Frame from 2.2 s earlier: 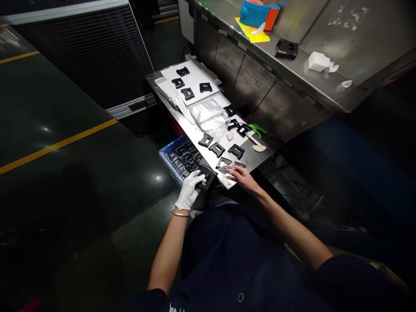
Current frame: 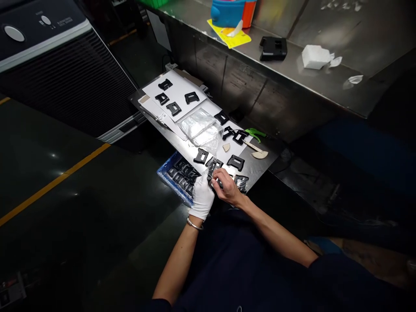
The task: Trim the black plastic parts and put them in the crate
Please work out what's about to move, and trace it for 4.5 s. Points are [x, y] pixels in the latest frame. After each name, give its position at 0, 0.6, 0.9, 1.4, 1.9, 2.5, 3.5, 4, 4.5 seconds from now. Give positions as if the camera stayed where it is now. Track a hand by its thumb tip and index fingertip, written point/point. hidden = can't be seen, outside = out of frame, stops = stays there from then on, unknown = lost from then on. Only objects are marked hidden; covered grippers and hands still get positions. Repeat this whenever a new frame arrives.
black plastic part: [213, 176] [208, 178] [208, 177] [209, 176] [210, 182] [211, 190] [207, 184] [208, 183] [198, 208]
small clear plastic bag: [213, 172] [210, 173] [210, 175] [210, 173] [211, 181] [211, 188] [209, 182] [209, 182] [198, 204]
left hand: [212, 182]/[212, 174] [212, 188]/[212, 185] [208, 189]/[211, 187] [211, 186]/[209, 188] [211, 189]/[207, 193] [207, 185]/[203, 181] [199, 179]/[196, 180] [204, 185]/[202, 180] [186, 203]/[188, 202]
right hand: [214, 182]/[214, 182] [211, 186]/[211, 189] [212, 189]/[211, 192] [212, 187]/[212, 189] [213, 183]/[216, 185] [214, 177]/[217, 180] [218, 183]/[220, 187] [216, 178]/[217, 177] [202, 196]/[208, 200]

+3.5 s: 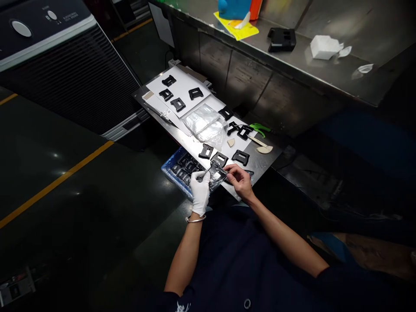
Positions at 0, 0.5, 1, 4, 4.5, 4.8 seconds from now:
black plastic part: [216, 176] [217, 175] [205, 201] hidden hidden hidden
small clear plastic bag: [218, 173] [218, 174] [205, 198] hidden hidden hidden
blue plastic-lined crate: [185, 172] [185, 172] [185, 172] hidden [178, 186] [173, 187]
left hand: [208, 171]/[204, 173] [213, 176]/[211, 173] [193, 196]/[194, 196] unknown
right hand: [227, 174]/[229, 178] [225, 170]/[225, 169] [209, 189]/[215, 193] unknown

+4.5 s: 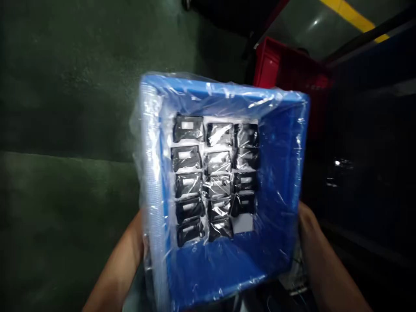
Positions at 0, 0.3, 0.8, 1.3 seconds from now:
blue plastic-lined crate: [221, 191] [217, 196] [201, 217] [201, 217]

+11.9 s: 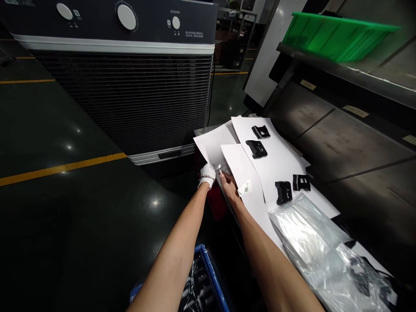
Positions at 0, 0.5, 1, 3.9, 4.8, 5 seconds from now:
large white sheet with label: [246, 186] [246, 186] [246, 186] [274, 196] [291, 210] outside
slim cream utility knife: hidden [222, 173] [219, 183] outside outside outside
left hand: [215, 164]/[214, 166] [217, 164]/[216, 167] [198, 171]/[205, 179] [276, 214]/[266, 213] unknown

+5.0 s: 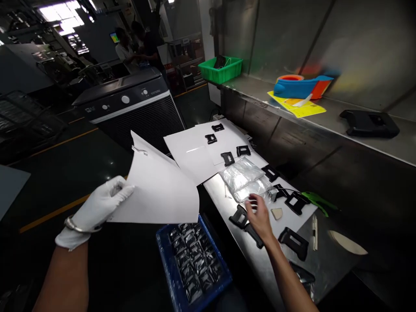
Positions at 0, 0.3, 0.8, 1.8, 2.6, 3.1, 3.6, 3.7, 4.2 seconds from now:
large white sheet with label: [158, 186] outside outside outside outside outside outside outside outside
left hand: [133, 187]/[127, 192] [119, 271]/[103, 280] outside [79, 309]/outside [92, 310]/[112, 308] [93, 308]/[112, 305] outside/[115, 307] [95, 311]/[113, 308] [93, 311]/[113, 304]
right hand: [248, 200]/[249, 195] [173, 229]/[173, 218] outside [102, 302]/[98, 309] outside outside outside/[104, 305] outside/[107, 303] [115, 311]/[111, 299]

